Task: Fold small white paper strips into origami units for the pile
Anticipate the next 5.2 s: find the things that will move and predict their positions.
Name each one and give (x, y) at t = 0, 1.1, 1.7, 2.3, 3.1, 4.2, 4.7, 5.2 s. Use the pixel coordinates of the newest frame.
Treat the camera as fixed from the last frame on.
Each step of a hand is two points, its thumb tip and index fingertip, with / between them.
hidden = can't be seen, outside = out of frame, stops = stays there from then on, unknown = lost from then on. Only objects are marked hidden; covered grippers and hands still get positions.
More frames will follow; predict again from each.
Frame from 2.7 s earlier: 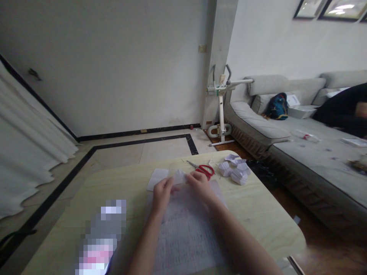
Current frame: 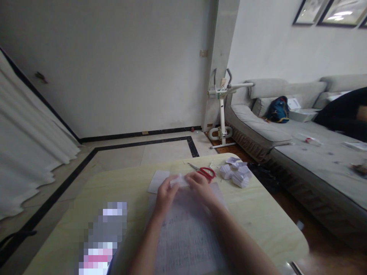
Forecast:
small folded white paper: (179, 182) (180, 182) (181, 186) (181, 187) (178, 186) (183, 185) (184, 184) (187, 183)
left hand: (179, 184)/(178, 177) (179, 182)/(178, 180) (177, 182)/(178, 183) (180, 183)/(181, 183) (179, 184)/(181, 185) (180, 183)/(182, 187) (180, 182)/(183, 192) (183, 186)/(184, 193)
right hand: (188, 178)/(186, 181) (186, 180)/(185, 180) (185, 183)/(184, 186) (185, 182)/(185, 188) (183, 185)/(182, 186) (187, 179)/(187, 185) (189, 178)/(189, 184) (186, 182)/(186, 185)

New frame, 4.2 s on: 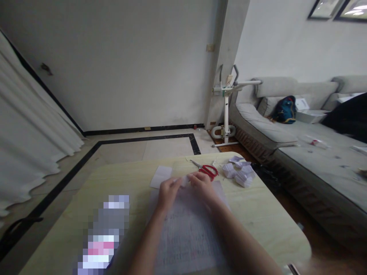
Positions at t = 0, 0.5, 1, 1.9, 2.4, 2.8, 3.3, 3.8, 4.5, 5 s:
left hand: (183, 179)/(185, 183) (183, 179)/(185, 188) (186, 182)/(186, 189) (181, 179)/(184, 186) (176, 177)/(183, 182) unknown
right hand: (190, 176)/(189, 182) (192, 175)/(192, 181) (189, 179)/(189, 181) (192, 174)/(193, 184) (168, 173)/(170, 170) (124, 210)/(135, 205) (127, 211)/(133, 209) (121, 205)/(127, 204) (125, 202)/(126, 203) (119, 211)/(122, 210)

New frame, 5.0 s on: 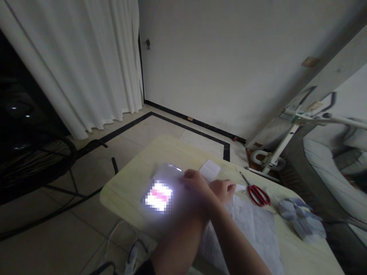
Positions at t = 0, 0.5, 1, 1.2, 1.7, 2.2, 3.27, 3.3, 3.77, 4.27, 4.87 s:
left hand: (236, 186)/(233, 188) (235, 186)/(234, 189) (230, 176)/(230, 177) (234, 177)/(234, 188) (240, 186)/(237, 194) (243, 189)/(240, 192) (243, 192)/(243, 186) (243, 191)/(243, 186) (243, 189)/(242, 186) (246, 191)/(244, 189) (245, 189)/(244, 188)
right hand: (182, 179)/(184, 180) (183, 182)/(182, 181) (232, 173)/(232, 168) (252, 180)/(249, 175) (254, 186)/(250, 196) (253, 188)/(250, 196) (251, 188)/(244, 192) stops

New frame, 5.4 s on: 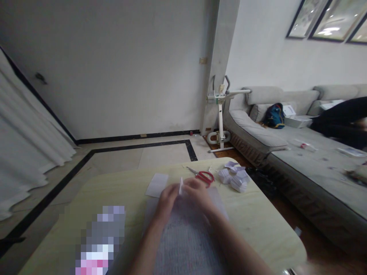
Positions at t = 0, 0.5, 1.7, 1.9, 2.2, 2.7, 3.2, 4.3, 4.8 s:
left hand: (180, 186)/(184, 183) (180, 187)/(182, 188) (181, 186)/(178, 195) (180, 186)/(181, 191) (179, 186)/(180, 190) (181, 188)/(181, 182) (177, 185)/(175, 181) (179, 186)/(177, 183) (182, 187)/(182, 184)

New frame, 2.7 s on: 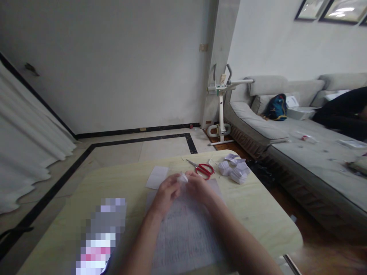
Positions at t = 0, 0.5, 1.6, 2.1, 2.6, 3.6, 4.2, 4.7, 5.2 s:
right hand: (187, 179)/(188, 178) (183, 178)/(182, 175) (183, 179)/(182, 179) (186, 177)/(184, 179) (186, 176)/(184, 176) (187, 176)/(186, 174) (187, 182)/(184, 182) (183, 182)/(183, 171) (183, 180)/(183, 174)

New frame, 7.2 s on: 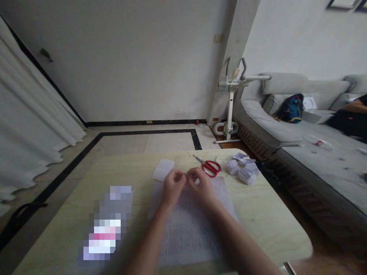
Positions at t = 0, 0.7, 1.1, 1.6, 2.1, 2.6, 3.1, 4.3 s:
left hand: (185, 175)/(184, 175) (181, 172)/(180, 170) (187, 172)/(190, 176) (188, 173)/(189, 176) (194, 179)/(195, 178) (194, 178)/(194, 181) (194, 180)/(193, 184) (192, 178)/(189, 185)
right hand: (188, 178)/(188, 178) (194, 180)/(185, 172) (191, 173)/(190, 175) (192, 171)/(191, 175) (193, 171)/(193, 174) (195, 172)/(196, 175) (196, 169)/(197, 175) (192, 172)/(195, 180)

